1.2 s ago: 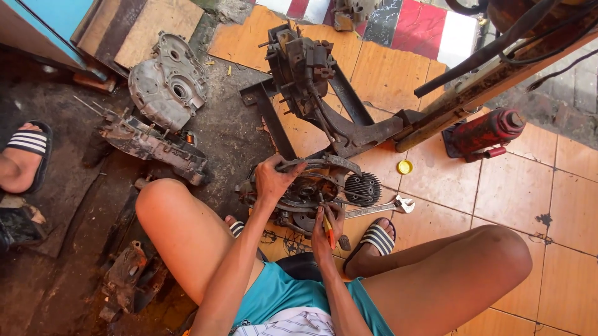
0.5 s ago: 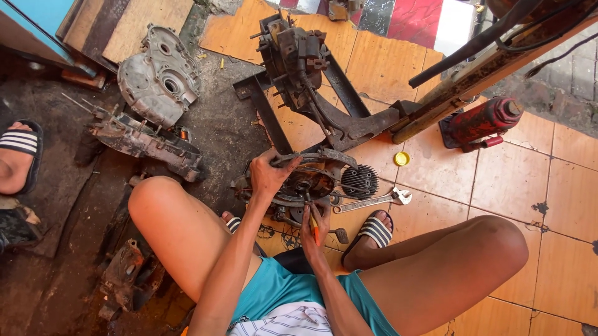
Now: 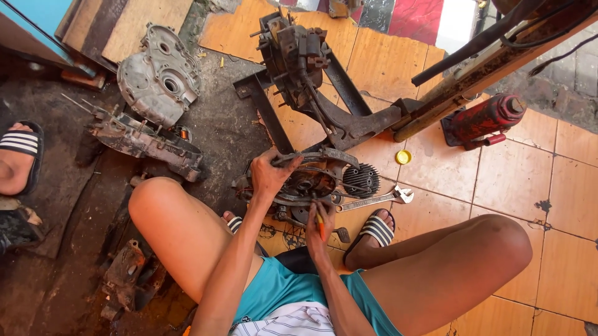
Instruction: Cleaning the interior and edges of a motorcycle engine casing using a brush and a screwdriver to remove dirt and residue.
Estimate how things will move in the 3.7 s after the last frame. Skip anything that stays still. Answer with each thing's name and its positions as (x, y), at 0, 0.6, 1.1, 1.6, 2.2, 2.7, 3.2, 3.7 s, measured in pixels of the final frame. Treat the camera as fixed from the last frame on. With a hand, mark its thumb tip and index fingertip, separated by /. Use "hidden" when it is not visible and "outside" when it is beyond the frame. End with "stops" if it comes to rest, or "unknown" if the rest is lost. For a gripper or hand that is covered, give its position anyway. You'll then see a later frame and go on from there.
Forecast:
brush with red and yellow handle: (320, 219) (319, 219) (356, 221) (341, 203) (349, 218) (329, 215) (322, 219) (322, 220)
right hand: (315, 205)/(314, 199) (312, 206)/(310, 204) (357, 212)/(355, 217) (339, 199)/(343, 197) (349, 217)/(348, 215) (330, 208)/(327, 204) (319, 210)/(317, 207) (318, 208)/(319, 208)

